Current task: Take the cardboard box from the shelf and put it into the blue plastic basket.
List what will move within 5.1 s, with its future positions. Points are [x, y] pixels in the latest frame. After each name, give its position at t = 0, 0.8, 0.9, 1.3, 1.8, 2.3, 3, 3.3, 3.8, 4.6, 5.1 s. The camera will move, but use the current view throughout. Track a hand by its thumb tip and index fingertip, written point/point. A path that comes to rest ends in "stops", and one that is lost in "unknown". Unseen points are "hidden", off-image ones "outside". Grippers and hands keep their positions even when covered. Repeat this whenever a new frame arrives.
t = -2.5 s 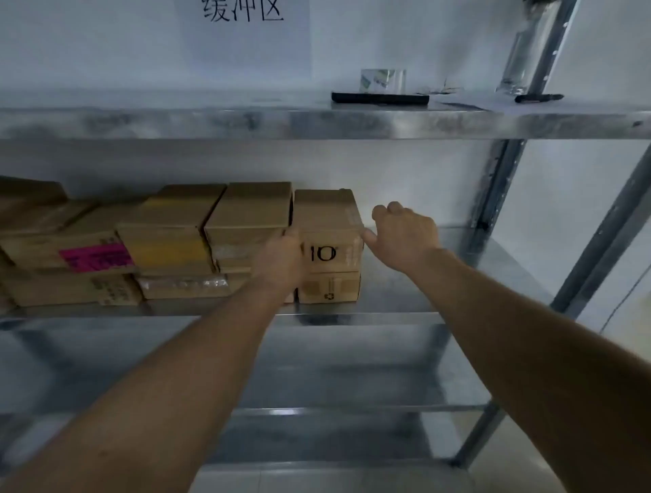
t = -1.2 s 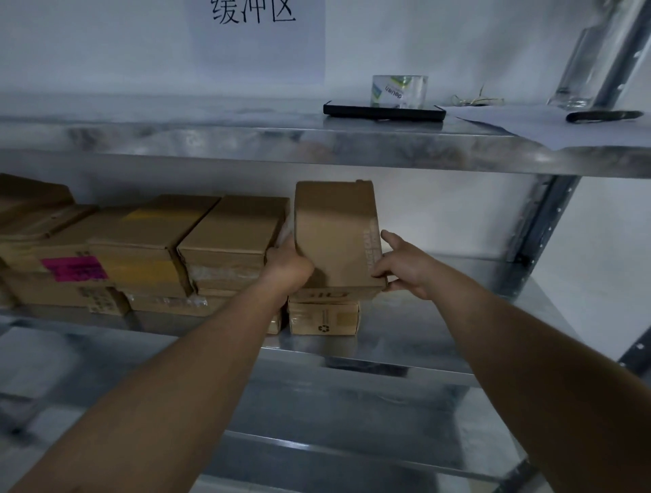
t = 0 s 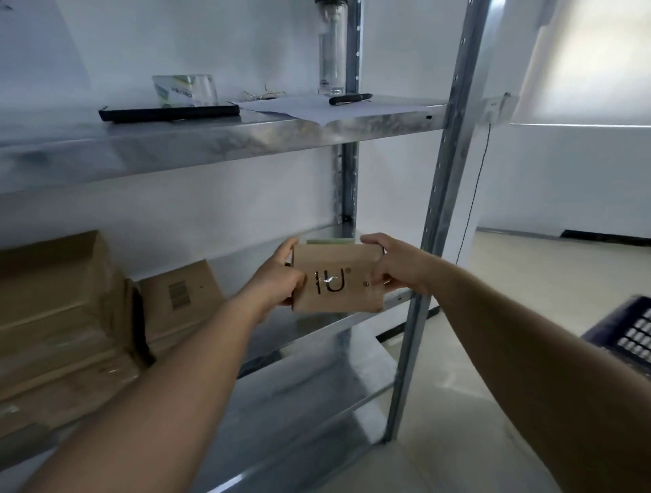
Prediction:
cardboard box marked 10 with green note: [338, 276] [474, 279] [511, 285] outside outside outside outside [633, 360] [634, 357] stops
left hand: [299, 277]/[303, 237] [470, 330]/[446, 271] [505, 334]/[484, 274] [641, 355]/[620, 294] outside outside [635, 352]/[636, 333] [615, 357]/[619, 341] [624, 349]/[627, 337] [646, 308]/[627, 287] [594, 310]/[565, 287]
right hand: [372, 282]/[358, 244] [513, 346]/[509, 291] [552, 356]/[551, 297] outside outside outside outside [649, 374]/outside [650, 374]/outside outside [615, 310]/[601, 294]

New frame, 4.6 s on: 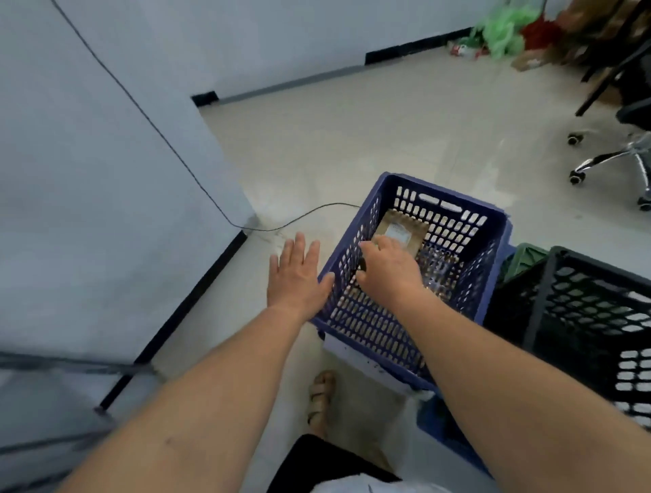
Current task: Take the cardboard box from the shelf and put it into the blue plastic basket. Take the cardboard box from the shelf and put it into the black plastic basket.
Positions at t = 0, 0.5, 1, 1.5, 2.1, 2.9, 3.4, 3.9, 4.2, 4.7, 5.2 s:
left hand: [330, 268]/[311, 234] [193, 390]/[148, 354] outside unknown
right hand: [357, 268]/[362, 241] [218, 380]/[213, 336] outside unknown

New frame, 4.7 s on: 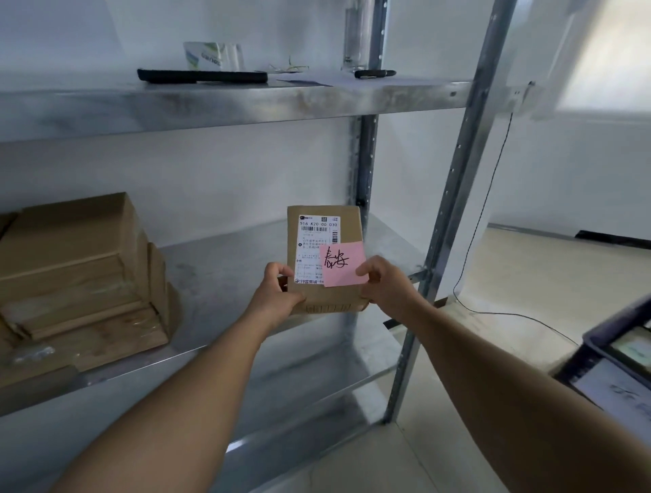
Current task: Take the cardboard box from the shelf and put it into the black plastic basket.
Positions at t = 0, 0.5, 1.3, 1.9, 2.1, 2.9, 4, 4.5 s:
small barcode-printed cardboard box with pink note: [325, 258] [479, 267] outside outside outside outside outside outside
left hand: [304, 292]/[295, 273] [478, 306]/[450, 266] outside outside outside outside outside outside
right hand: [363, 289]/[358, 274] [514, 311]/[513, 275] outside outside outside outside outside outside

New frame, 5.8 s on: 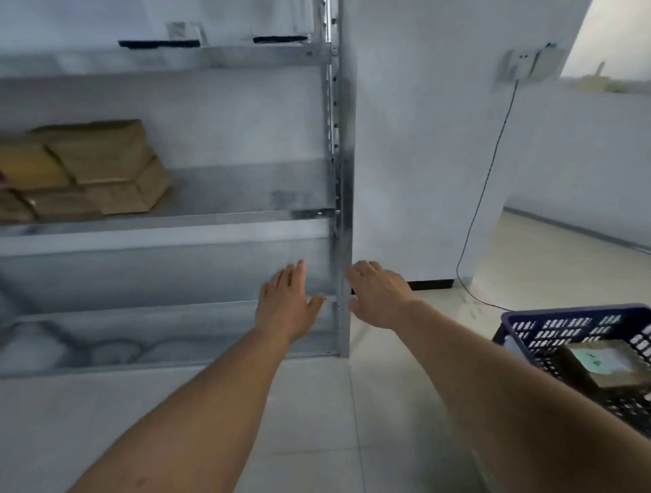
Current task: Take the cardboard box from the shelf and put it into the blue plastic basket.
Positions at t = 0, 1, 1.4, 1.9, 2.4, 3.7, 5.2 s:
taped cardboard box marked 77 with green note: [102, 152] [102, 152] [102, 152] [102, 152] [118, 147] [204, 169] [485, 263]
left hand: [320, 288]/[297, 253] [81, 213]/[53, 192] [89, 165]/[72, 152] [63, 134]/[51, 131] [78, 138]/[76, 133] [174, 168]/[183, 140] [415, 288]/[440, 251]
right hand: [351, 292]/[344, 271] [120, 206]/[126, 192] [143, 175]/[153, 167] [121, 144]/[138, 140] [126, 137]/[133, 141] [211, 162]/[226, 139] [464, 338]/[504, 308]

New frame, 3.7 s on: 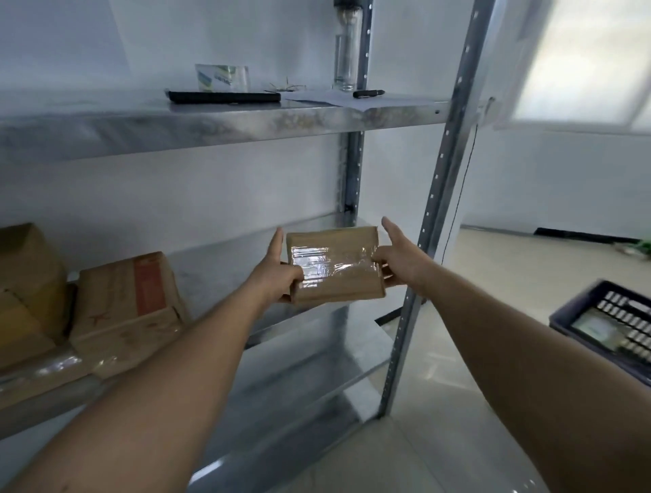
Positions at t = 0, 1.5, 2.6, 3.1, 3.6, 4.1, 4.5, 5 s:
taped cardboard box marked 77 with green note: [335, 264] outside outside outside [644, 324] [600, 340] [587, 343] [611, 327]
left hand: [302, 274]/[286, 229] outside outside outside [603, 330]/[613, 319] [568, 343]/[574, 338] [562, 348]/[561, 347] [594, 328]/[595, 329]
right hand: [370, 255]/[372, 219] outside outside outside outside [604, 366]/[608, 352] [597, 373]/[593, 356] [630, 346]/[622, 338]

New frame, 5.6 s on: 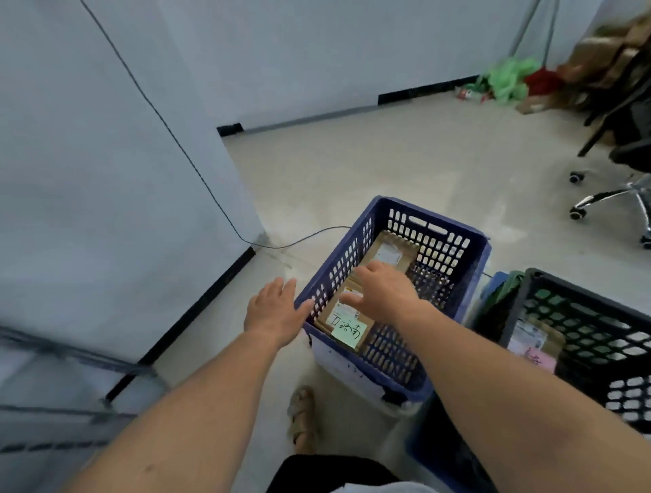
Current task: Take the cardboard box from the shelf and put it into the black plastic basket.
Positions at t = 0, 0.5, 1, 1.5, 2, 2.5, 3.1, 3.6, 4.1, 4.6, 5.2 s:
left hand: [311, 296]/[292, 273] [166, 377]/[131, 355] outside unknown
right hand: [335, 294]/[352, 269] [194, 368]/[208, 320] outside unknown

